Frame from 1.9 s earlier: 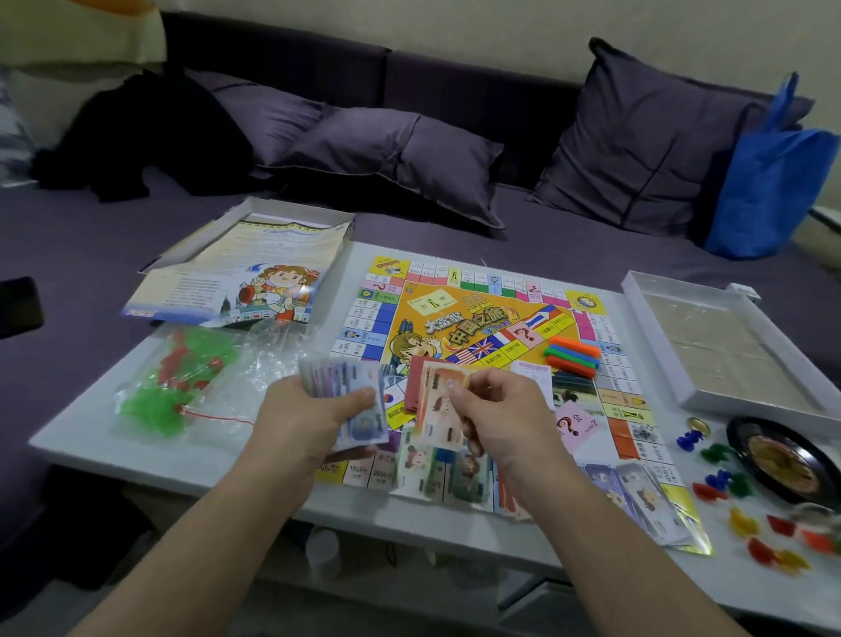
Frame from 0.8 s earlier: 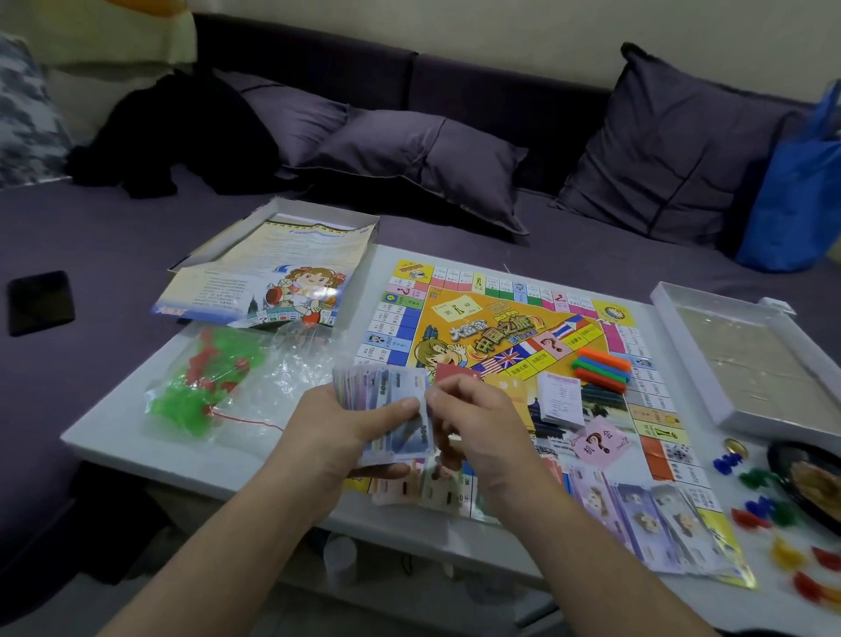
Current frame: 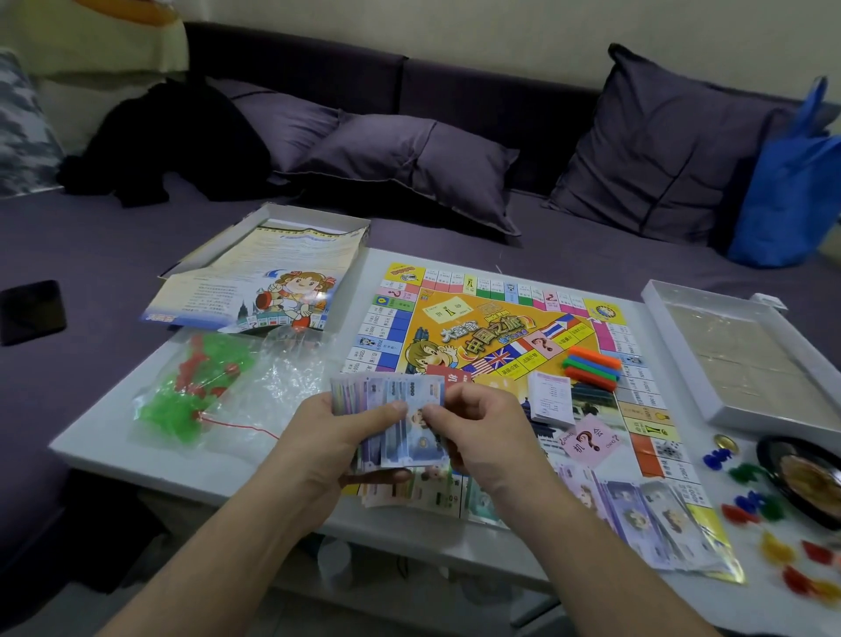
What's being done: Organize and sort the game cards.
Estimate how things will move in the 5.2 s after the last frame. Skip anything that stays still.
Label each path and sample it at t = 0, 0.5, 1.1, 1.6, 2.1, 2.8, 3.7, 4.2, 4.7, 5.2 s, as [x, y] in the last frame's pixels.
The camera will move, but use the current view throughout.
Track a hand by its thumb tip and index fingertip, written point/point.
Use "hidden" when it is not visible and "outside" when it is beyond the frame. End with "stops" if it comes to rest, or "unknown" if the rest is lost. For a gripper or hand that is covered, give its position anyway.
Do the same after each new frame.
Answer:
stack of play money: [376, 418] [337, 405] [284, 378] [335, 397] [402, 414] [507, 432] [571, 469] [557, 464] [558, 463] [514, 437]
blue play banknote: [422, 420] [412, 408] [328, 445] [339, 449] stops
dark purple play banknote: hidden hidden hidden [362, 415] [449, 412] [624, 439] [662, 548] [662, 548] [662, 548] hidden
light purple play banknote: hidden hidden hidden hidden hidden [529, 438] [613, 481] [609, 477] [615, 480] [616, 496]
left hand: [408, 410]/[397, 399] [377, 396]/[370, 396] [300, 369]/[309, 355] [367, 396]/[366, 384] [427, 417]/[417, 403] [540, 443]/[526, 428] [622, 486]/[598, 463] [593, 463]/[573, 445] [597, 473]/[579, 449] [543, 441]/[528, 432]
right hand: [429, 408]/[429, 418] [418, 397]/[418, 397] [330, 440]/[348, 417] [376, 378]/[372, 391] [445, 396]/[449, 414] [608, 430]/[619, 432] [626, 458]/[628, 474] [607, 458]/[607, 466] [610, 459]/[603, 463] [612, 474]/[624, 474]

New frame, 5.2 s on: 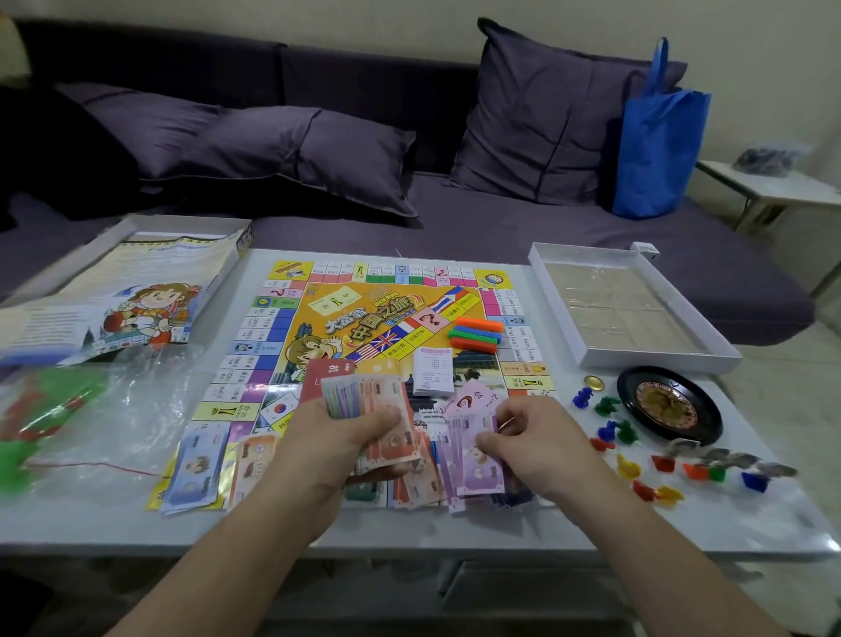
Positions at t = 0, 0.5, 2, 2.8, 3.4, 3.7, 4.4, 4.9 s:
stack of play money: [372, 418] [389, 426] [337, 411] [295, 402] [310, 414] [258, 404] [264, 416] [267, 421]
light purple play banknote: [477, 453] [460, 463] stops
red play banknote: [388, 418] [410, 430] [408, 475] [401, 486] stops
teal play banknote: hidden hidden [359, 412] [370, 456] [363, 470] [359, 477] stops
green play banknote: hidden hidden hidden [318, 403] [348, 417] [357, 416] [313, 482] [313, 482]
orange play banknote: hidden hidden hidden hidden hidden [274, 405] [280, 417] [308, 417]
left hand: [398, 416]/[388, 410] [423, 433]/[412, 421] [374, 409]/[365, 402] [321, 398]/[313, 391] [340, 405]/[341, 402] [281, 394]/[279, 394] [296, 406]/[295, 404] [298, 412]/[290, 403]
right hand: [476, 433]/[486, 431] [456, 406]/[456, 422] [406, 432]/[421, 427] [375, 425]/[377, 406] [352, 395]/[367, 411] [361, 396]/[367, 381] [319, 384]/[315, 407] [324, 396]/[326, 403]

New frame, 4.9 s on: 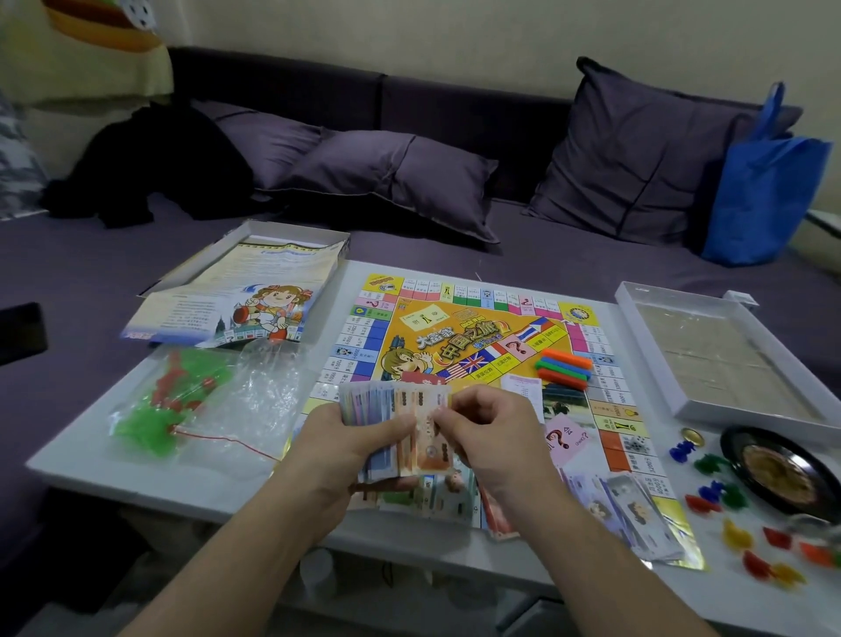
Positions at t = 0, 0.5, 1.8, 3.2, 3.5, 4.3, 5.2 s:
stack of play money: [384, 426] [314, 407] [347, 417] [265, 413] [245, 406] [332, 417] [425, 434]
orange play banknote: [427, 428] [397, 425] [354, 470] stops
blue play banknote: hidden [332, 409] [395, 414] [366, 417] [316, 451] hidden [307, 461]
dark purple play banknote: hidden hidden hidden hidden hidden [352, 421] [471, 436]
left hand: [417, 422]/[401, 412] [341, 403]/[327, 403] [367, 415]/[367, 401] [298, 401]/[293, 405] [277, 395]/[277, 397] [367, 426]/[363, 409] [458, 433]/[447, 420]
right hand: [436, 410]/[439, 417] [408, 414]/[412, 421] [392, 402]/[393, 409] [369, 404]/[370, 410] [315, 434]/[333, 404] [370, 397]/[371, 407] [462, 413]/[460, 416]

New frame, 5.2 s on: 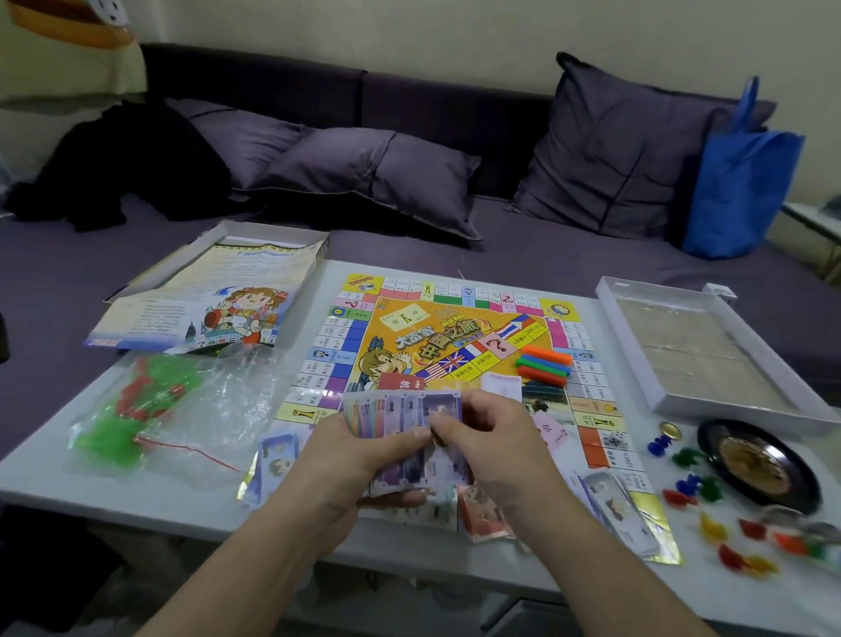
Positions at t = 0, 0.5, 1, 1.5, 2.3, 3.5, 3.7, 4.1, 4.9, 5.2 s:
stack of play money: [397, 437] [445, 439] [487, 454] [480, 456] [451, 447] [416, 424] [423, 426] [446, 439] [359, 419] [349, 421]
dark purple play banknote: [444, 439] [582, 467] [579, 510] hidden hidden hidden hidden hidden hidden [573, 507]
light purple play banknote: hidden [457, 441] [506, 462] [532, 461] [530, 506] hidden hidden [528, 502] stops
red play banknote: hidden hidden hidden hidden [461, 447] [486, 483] [477, 490] [481, 516] stops
teal play banknote: hidden hidden hidden hidden hidden [430, 425] [437, 428] [480, 442] [440, 462] [427, 481]
left hand: [430, 436]/[420, 422] [472, 439]/[472, 435] [521, 464]/[508, 445] [511, 461]/[502, 446] [471, 458]/[462, 437] [445, 429]/[432, 425] [451, 434]/[439, 428] [471, 448]/[465, 434] [387, 423]/[379, 412] [376, 421]/[370, 412]
right hand: [436, 415]/[434, 418] [566, 447]/[578, 454] [568, 471]/[594, 474] [543, 448]/[551, 466] [525, 472]/[551, 468] [487, 458]/[502, 456] [477, 461]/[502, 457] [490, 427]/[499, 449] [444, 443]/[454, 451] [432, 451]/[458, 462]

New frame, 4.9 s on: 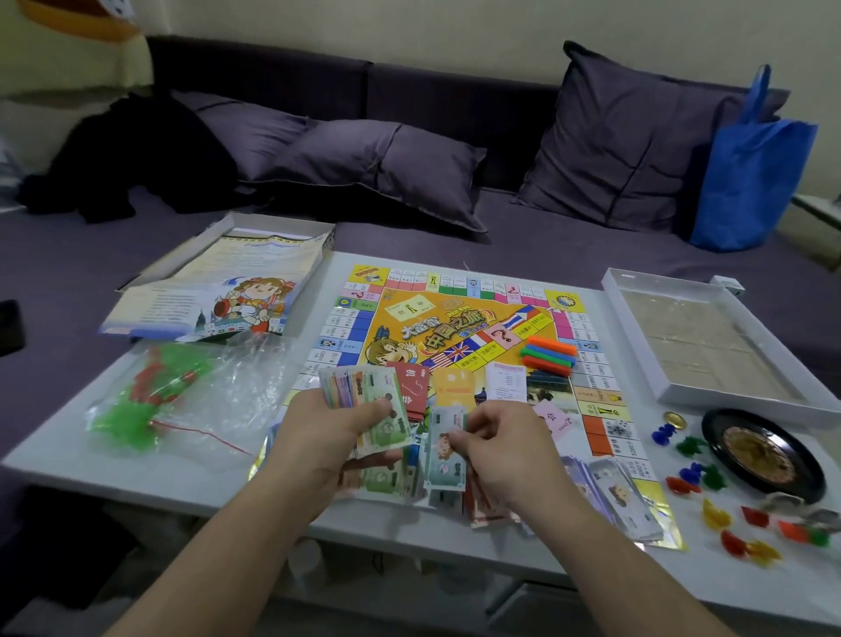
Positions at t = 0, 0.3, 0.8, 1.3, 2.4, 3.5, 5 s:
stack of play money: [367, 405] [357, 406] [354, 416] [323, 414] [272, 404] [317, 413] [303, 414]
teal play banknote: [445, 448] [433, 465] [433, 485] [433, 485] [433, 485] [433, 485] hidden
green play banknote: [384, 406] [376, 405] [425, 421] [394, 459] hidden [385, 472] [385, 472]
orange play banknote: hidden hidden [369, 417] [339, 418] [363, 442] [343, 466] [343, 466]
blue play banknote: hidden hidden hidden hidden [285, 407] [375, 407] hidden
left hand: [395, 408]/[387, 398] [383, 406]/[377, 398] [383, 417]/[376, 412] [363, 416]/[350, 413] [306, 399]/[302, 400] [352, 410]/[349, 399] [322, 418]/[328, 405]
right hand: [450, 429]/[460, 437] [438, 437]/[464, 448] [433, 412]/[441, 425] [405, 417]/[419, 436] [362, 417]/[370, 423] [374, 393]/[374, 399] [328, 392]/[337, 401]

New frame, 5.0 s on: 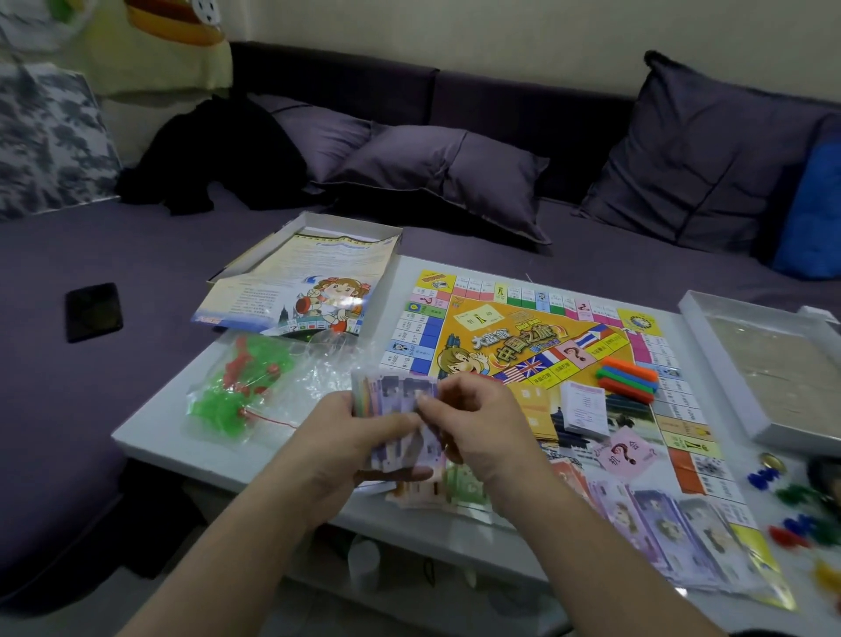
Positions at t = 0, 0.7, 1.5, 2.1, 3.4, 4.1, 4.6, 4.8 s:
stack of play money: [396, 419] [469, 422] [593, 457] [577, 468] [569, 457] [538, 451] [515, 439] [540, 456]
dark purple play banknote: [420, 422] [536, 427] [674, 536] [710, 567] hidden hidden hidden hidden
light purple play banknote: hidden [485, 424] [619, 469] [634, 482] [653, 545] [653, 545] hidden hidden
red play banknote: hidden hidden hidden hidden [595, 463] [609, 468] [578, 511] [592, 532]
left hand: [416, 426]/[418, 412] [491, 420]/[490, 415] [625, 473]/[606, 458] [616, 480]/[601, 463] [595, 476]/[577, 459] [576, 463]/[560, 448] [548, 448]/[528, 435] [581, 473]/[563, 456]
right hand: [418, 400]/[426, 409] [539, 412]/[541, 423] [676, 499]/[695, 520] [648, 475]/[654, 492] [627, 462]/[628, 474] [608, 464]/[607, 465] [589, 472]/[605, 490] [584, 452]/[593, 470]

